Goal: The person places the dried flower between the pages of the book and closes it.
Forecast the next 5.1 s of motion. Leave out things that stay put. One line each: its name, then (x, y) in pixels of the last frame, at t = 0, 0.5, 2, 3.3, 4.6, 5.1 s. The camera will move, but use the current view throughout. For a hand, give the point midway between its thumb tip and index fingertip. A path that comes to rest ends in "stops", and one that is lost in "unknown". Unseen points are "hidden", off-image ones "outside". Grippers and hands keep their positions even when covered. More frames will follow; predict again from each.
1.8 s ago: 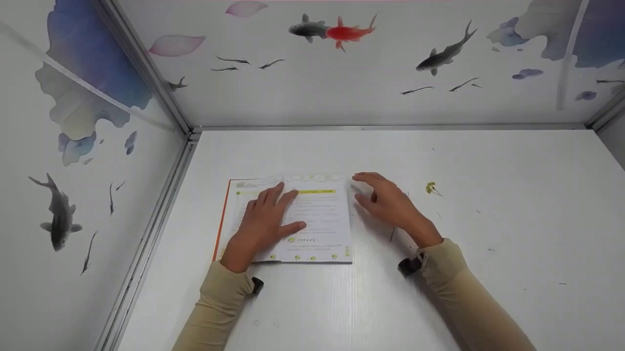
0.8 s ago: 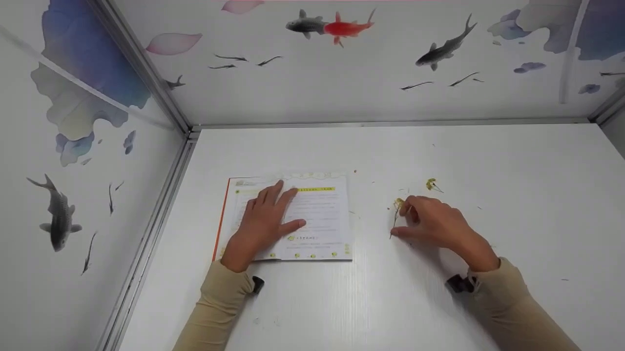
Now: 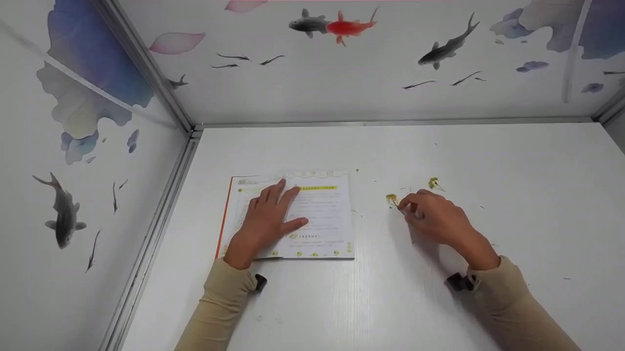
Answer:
long-stemmed dried yellow flower: (397, 207) (390, 205) (371, 203) (323, 195) (312, 204) (313, 206)
right hand: (408, 216) (412, 216) (403, 219) (349, 211) (327, 216) (348, 190)

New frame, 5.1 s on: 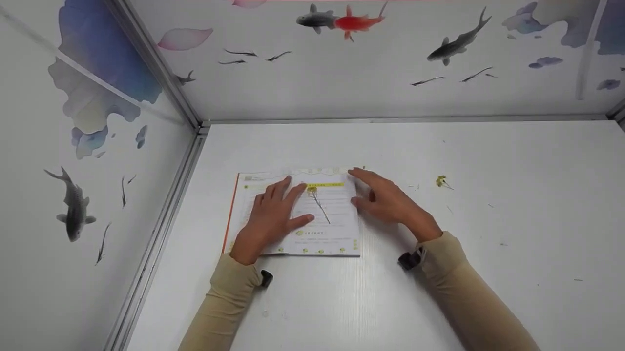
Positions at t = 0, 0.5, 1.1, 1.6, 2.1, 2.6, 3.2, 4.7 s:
left hand: (313, 201) (315, 203) (329, 203) (365, 236) (363, 231) (363, 228) (350, 224) (282, 206)

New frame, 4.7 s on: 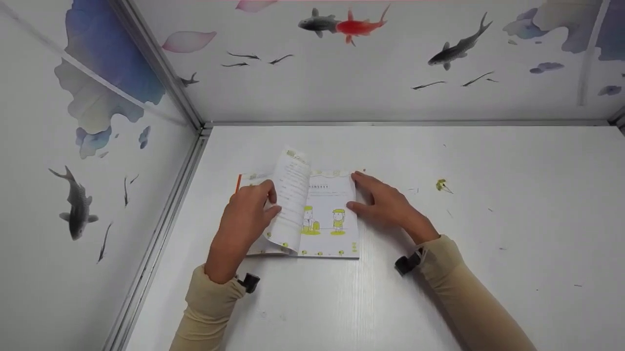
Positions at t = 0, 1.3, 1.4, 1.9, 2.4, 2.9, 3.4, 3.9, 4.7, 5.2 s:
left hand: (282, 208) (281, 207) (284, 206) (307, 198) stops

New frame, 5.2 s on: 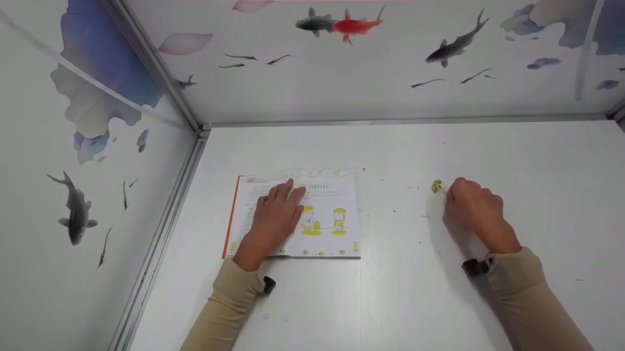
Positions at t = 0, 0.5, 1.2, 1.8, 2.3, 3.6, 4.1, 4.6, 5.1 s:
short-stemmed dried yellow flower: (437, 186) (432, 183) (383, 193) (334, 199) (330, 203) stops
left hand: (308, 198) (308, 198) (308, 198) (308, 198) (308, 198) (277, 199) (282, 192) (282, 185) (266, 184)
right hand: (457, 200) (450, 195) (402, 205) (352, 205) (354, 201) stops

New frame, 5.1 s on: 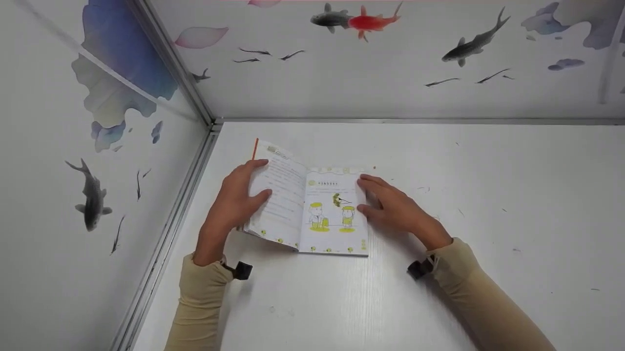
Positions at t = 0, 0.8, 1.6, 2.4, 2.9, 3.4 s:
orange-covered book: (304, 207) (326, 206) (330, 208) stops
left hand: (276, 179) (322, 185) (367, 210) (360, 205) (374, 232) (373, 245)

